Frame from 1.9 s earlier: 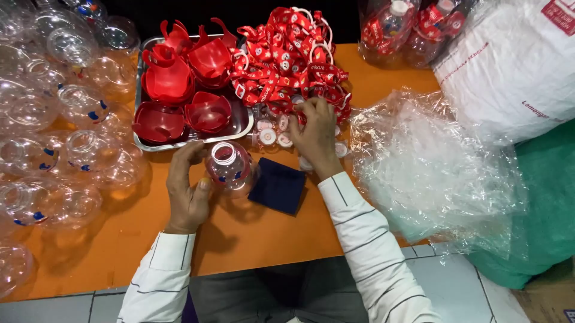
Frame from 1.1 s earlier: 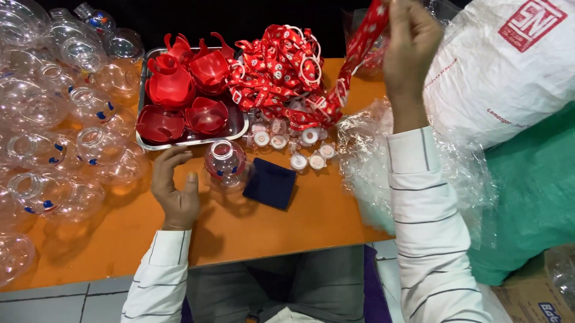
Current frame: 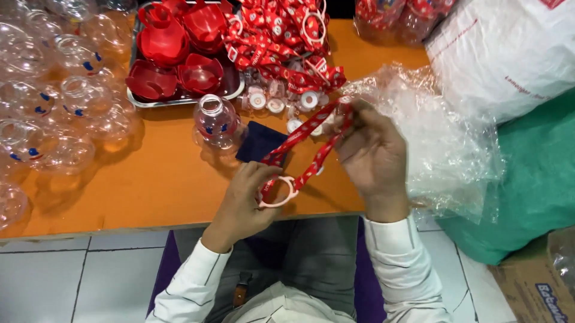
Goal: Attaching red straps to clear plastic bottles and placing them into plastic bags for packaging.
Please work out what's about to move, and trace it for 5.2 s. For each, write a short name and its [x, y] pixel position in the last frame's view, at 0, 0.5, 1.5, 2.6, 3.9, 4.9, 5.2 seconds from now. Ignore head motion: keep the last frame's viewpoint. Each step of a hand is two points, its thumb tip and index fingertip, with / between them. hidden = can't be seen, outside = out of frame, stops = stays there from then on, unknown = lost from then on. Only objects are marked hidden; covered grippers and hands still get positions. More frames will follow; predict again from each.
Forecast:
red lanyard strap with pink ring: [304, 151] [302, 151] [311, 168] [299, 180] [296, 174] [283, 168] [299, 159]
left hand: [282, 195]/[286, 171] [316, 186]/[305, 163] [294, 176]/[312, 181] [310, 188]/[315, 176] [286, 194]/[302, 150] [260, 175]/[252, 118] [236, 148]/[234, 117]
right hand: [368, 112]/[355, 99] [326, 132]/[324, 122] [351, 121]/[356, 114] [309, 182]/[303, 167] [298, 173]/[321, 111] [319, 141]/[323, 131] [358, 117]/[365, 100]

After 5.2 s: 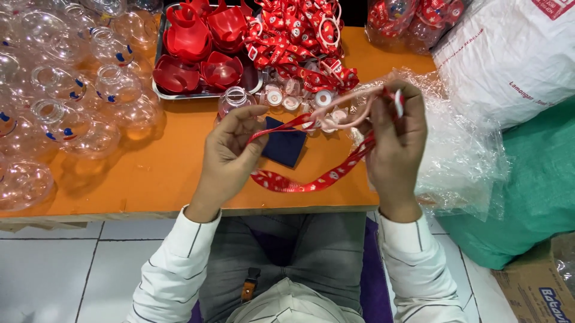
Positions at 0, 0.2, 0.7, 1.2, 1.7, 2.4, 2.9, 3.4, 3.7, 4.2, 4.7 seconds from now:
red lanyard strap with pink ring: [323, 144] [315, 119] [301, 147] [261, 168] [261, 155] [271, 160] [267, 166] [291, 164] [253, 162] [254, 154] [281, 135]
left hand: [264, 134]/[264, 104] [233, 125]/[237, 115] [213, 160]/[215, 148] [183, 152]/[175, 145] [173, 149]/[171, 140] [172, 162]/[163, 142] [139, 182]/[146, 143] [230, 188]/[232, 171] [152, 156]/[153, 141] [154, 154]/[189, 174] [210, 162]/[209, 154]
right hand: [381, 105]/[388, 90] [412, 91]/[419, 81] [378, 109]/[385, 87] [313, 181]/[311, 161] [350, 150]/[344, 150] [361, 138]/[363, 153] [364, 142]/[363, 154] [377, 126]/[367, 132] [330, 170]/[327, 151] [327, 144]/[327, 127] [357, 95]/[355, 75]

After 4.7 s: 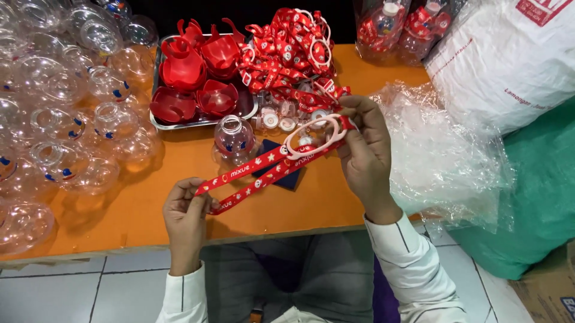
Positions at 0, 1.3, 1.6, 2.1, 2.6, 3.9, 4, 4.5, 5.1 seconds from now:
red lanyard strap with pink ring: [274, 161] [248, 181] [243, 173] [239, 168] [239, 161] [248, 174] stops
left hand: [206, 192]/[204, 183] [221, 149]/[234, 144] [216, 138]/[213, 145] [216, 124]/[217, 113] [210, 118]/[217, 125] [216, 133]/[214, 146] [217, 134]/[215, 146] [219, 136]/[216, 146] [223, 139]/[215, 150]
right hand: [346, 120]/[342, 100] [268, 144]/[266, 156] [247, 140]/[249, 146] [237, 124]/[244, 136] [240, 117]/[247, 133] [256, 134]/[258, 145] [255, 134]/[260, 147] [252, 143]/[260, 152] [252, 137]/[264, 147]

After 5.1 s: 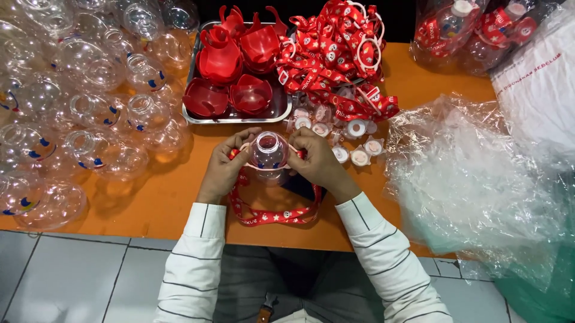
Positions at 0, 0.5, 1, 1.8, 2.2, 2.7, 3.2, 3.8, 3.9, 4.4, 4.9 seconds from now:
red lanyard strap with pink ring: [273, 191] [273, 193] [274, 193] [274, 193] [274, 194] [274, 197] [274, 201] [266, 203] [262, 207] [272, 207] [276, 206]
clear bottle with red cape: [270, 156] [268, 157] [270, 158] [270, 156] [270, 157] [271, 161] [271, 158] [276, 160] [278, 160] [289, 162] [298, 150]
left hand: [254, 148]/[244, 158] [256, 148]/[246, 159] [255, 145]/[248, 160] [253, 143]/[249, 157] [252, 144]/[249, 159] [249, 151]/[249, 159] [269, 179]/[257, 149] [260, 176]/[258, 170] [257, 172]/[255, 166] [260, 172]/[258, 168] [265, 174]/[267, 151]
right hand: [285, 148]/[296, 160] [285, 149]/[295, 158] [289, 146]/[291, 159] [288, 146]/[292, 161] [288, 144]/[292, 160] [290, 139]/[288, 148] [269, 189]/[274, 143] [268, 195]/[278, 136] [269, 191]/[280, 142] [285, 201]/[302, 149] [296, 193]/[302, 153]

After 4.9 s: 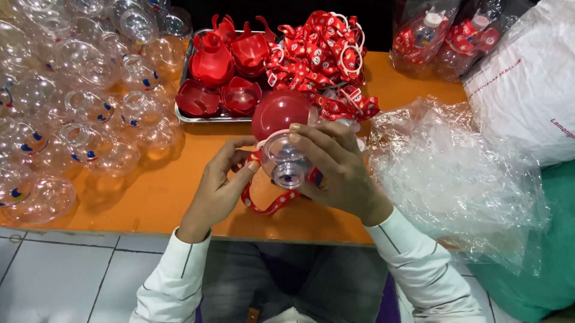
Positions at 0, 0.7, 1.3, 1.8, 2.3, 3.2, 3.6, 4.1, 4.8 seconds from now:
red lanyard strap with pink ring: [265, 190] [277, 158] [301, 132] [216, 135] [224, 172] [271, 172] [272, 167] [267, 169] [262, 175]
clear bottle with red cape: [286, 140] [335, 86] [424, 61] [292, 142] [269, 148] [291, 143] [289, 141] [282, 141] [282, 145]
white and clear bottle cap: [345, 154] [345, 154] [345, 154] [345, 154] [345, 154] [348, 147] [348, 152] [343, 146] [333, 130]
left hand: [255, 161]/[257, 141] [285, 167]/[275, 124] [253, 158]/[249, 142] [166, 135]/[155, 77] [207, 170]/[189, 144] [293, 174]/[293, 116] [302, 163]/[297, 121] [296, 159]/[290, 121] [296, 164]/[290, 117]
right hand: [284, 177]/[289, 137] [325, 142]/[343, 142] [378, 90]/[440, 91] [273, 152]/[298, 124] [252, 166]/[273, 125] [336, 155]/[340, 137] [341, 160]/[348, 153] [342, 156]/[344, 153] [339, 133]/[342, 122]

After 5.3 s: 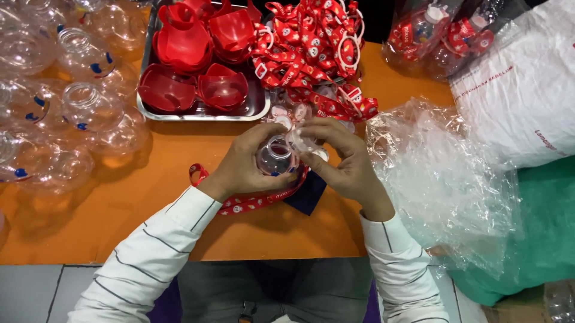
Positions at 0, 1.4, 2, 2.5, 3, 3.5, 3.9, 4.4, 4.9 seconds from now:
white and clear bottle cap: [303, 141] [275, 141] [284, 139] [284, 142] stops
right hand: [298, 156]/[298, 130] [276, 163]/[273, 114] [281, 153]/[276, 123] [285, 154]/[273, 127] [273, 150]/[294, 125] [284, 153]/[272, 123] [274, 172]/[286, 103] [283, 156]/[284, 126] [286, 156]/[272, 131]

